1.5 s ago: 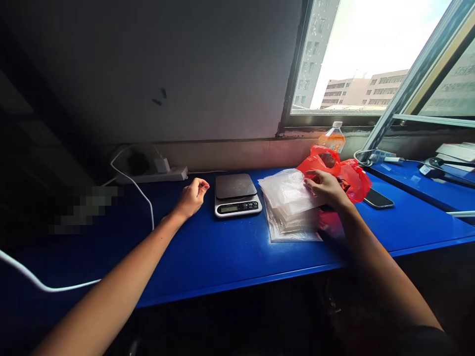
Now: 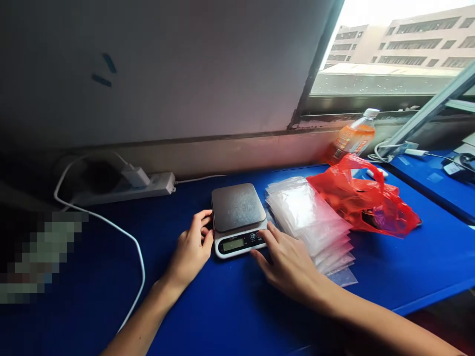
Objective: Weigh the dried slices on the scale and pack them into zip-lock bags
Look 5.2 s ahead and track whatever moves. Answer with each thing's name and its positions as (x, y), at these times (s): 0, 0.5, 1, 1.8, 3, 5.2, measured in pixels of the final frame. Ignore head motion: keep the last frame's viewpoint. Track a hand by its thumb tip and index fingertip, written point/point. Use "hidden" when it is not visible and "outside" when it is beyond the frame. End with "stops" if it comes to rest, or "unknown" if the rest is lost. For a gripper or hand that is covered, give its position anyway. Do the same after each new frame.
left hand: (211, 229)/(211, 212) (206, 228)/(206, 208) (209, 233)/(211, 211) (210, 232)/(213, 232) (209, 231)/(211, 232) (210, 247)/(208, 253)
right hand: (256, 250)/(257, 240) (264, 260)/(261, 238) (258, 264)/(252, 240) (264, 259)/(265, 241) (266, 260)/(264, 240) unknown

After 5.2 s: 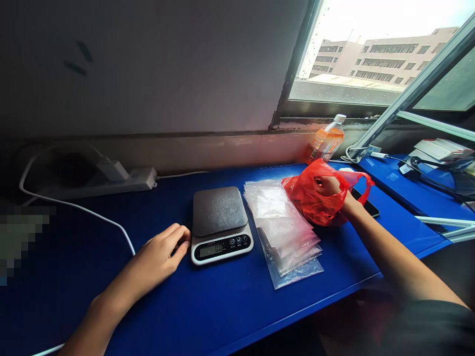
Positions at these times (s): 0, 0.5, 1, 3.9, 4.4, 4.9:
blackish dried slice: hidden hidden hidden hidden (340, 188) (223, 187)

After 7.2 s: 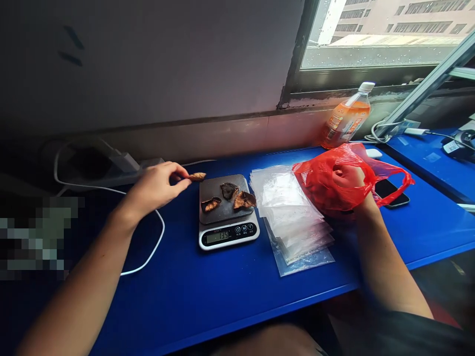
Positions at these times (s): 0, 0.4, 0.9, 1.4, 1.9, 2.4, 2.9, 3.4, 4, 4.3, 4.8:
long curled brown dried slice: (211, 205) (211, 205) (211, 205) (211, 205) (211, 205) (210, 203) (179, 186) hidden hidden hidden (351, 191)
small tan dried slice: (197, 177) (170, 194) (183, 209) (193, 200) (201, 190) (210, 194) stops
left hand: (192, 180)/(189, 179) (169, 198)/(163, 191) (181, 208)/(187, 204) (187, 207)/(189, 200) (197, 189)/(196, 187) (204, 209)/(198, 201) (175, 198)/(169, 189) (247, 304)/(246, 288) outside/(269, 328) outside/(271, 339) outside/(263, 337)
right hand: (328, 172)/(329, 177) (321, 174)/(327, 179) (319, 175)/(327, 183) (292, 199)/(292, 185) (269, 216)/(274, 215) (259, 216)/(256, 205) (273, 204)/(270, 192) (253, 296)/(241, 278) unknown

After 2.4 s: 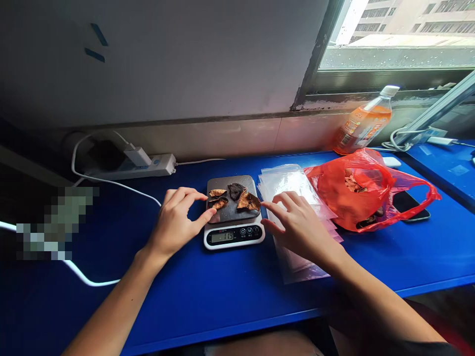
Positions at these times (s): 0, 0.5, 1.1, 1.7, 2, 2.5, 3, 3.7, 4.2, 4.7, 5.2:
long curled brown dried slice: (217, 204) (188, 185) hidden hidden hidden (370, 202) (330, 203) (289, 205) (287, 207) (284, 206) (281, 208)
small tan dried slice: (217, 193) (217, 193) (217, 193) (217, 193) (217, 193) (217, 193) (217, 193) (212, 196) (204, 196) (205, 200) (213, 202)
left hand: (211, 207)/(205, 200) (183, 195)/(178, 186) (250, 311)/(249, 293) outside/(271, 337) outside/(272, 348) outside/(263, 345) (191, 202)/(194, 202) (205, 202)/(208, 200) (198, 203)/(206, 196) (199, 203)/(205, 198) (207, 205)/(212, 202)
right hand: (265, 220)/(263, 207) (281, 209)/(278, 196) (256, 302)/(245, 283) unknown

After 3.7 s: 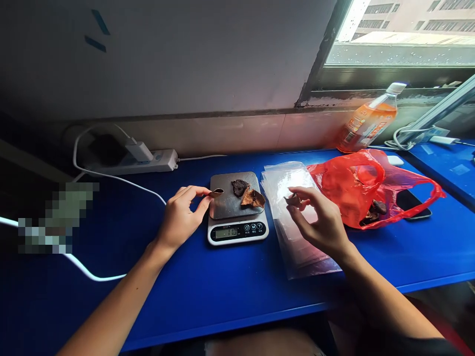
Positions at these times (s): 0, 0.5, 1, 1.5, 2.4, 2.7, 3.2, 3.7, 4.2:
long curled brown dried slice: (294, 201) (291, 203) (288, 202) (285, 204) (286, 204) (292, 198) (299, 196) (300, 195) (292, 212)
small tan dried slice: (216, 192) (208, 191) (209, 196) (217, 198) (226, 199) (226, 199) (226, 199) (226, 199) (232, 202)
left hand: (208, 197)/(211, 196) (202, 198)/(210, 191) (203, 198)/(208, 193) (210, 201)/(216, 197) (214, 198)/(213, 185) (208, 196)/(210, 187) (208, 196)/(211, 192) (219, 199)/(217, 192) (223, 205)/(224, 204)
right hand: (292, 208)/(288, 193) (290, 208)/(290, 203) (289, 209)/(286, 201) (285, 211)/(279, 200) (284, 211)/(279, 199) (291, 205)/(285, 198) (297, 202)/(292, 194) (298, 202)/(297, 194) (287, 219)/(287, 214)

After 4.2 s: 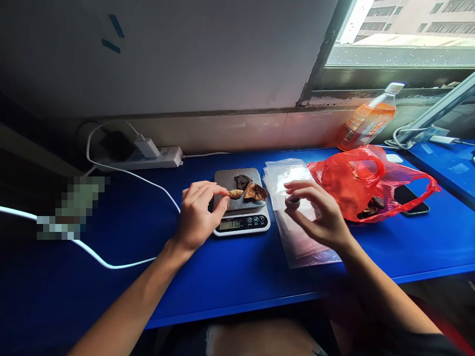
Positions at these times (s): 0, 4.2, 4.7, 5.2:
left hand: (227, 197)/(228, 196) (278, 195)/(279, 195) (208, 198)/(210, 198) (194, 209)/(199, 209)
right hand: (288, 209)/(288, 204) (349, 164)/(350, 166) (430, 147)/(420, 144) (234, 198)/(231, 195)

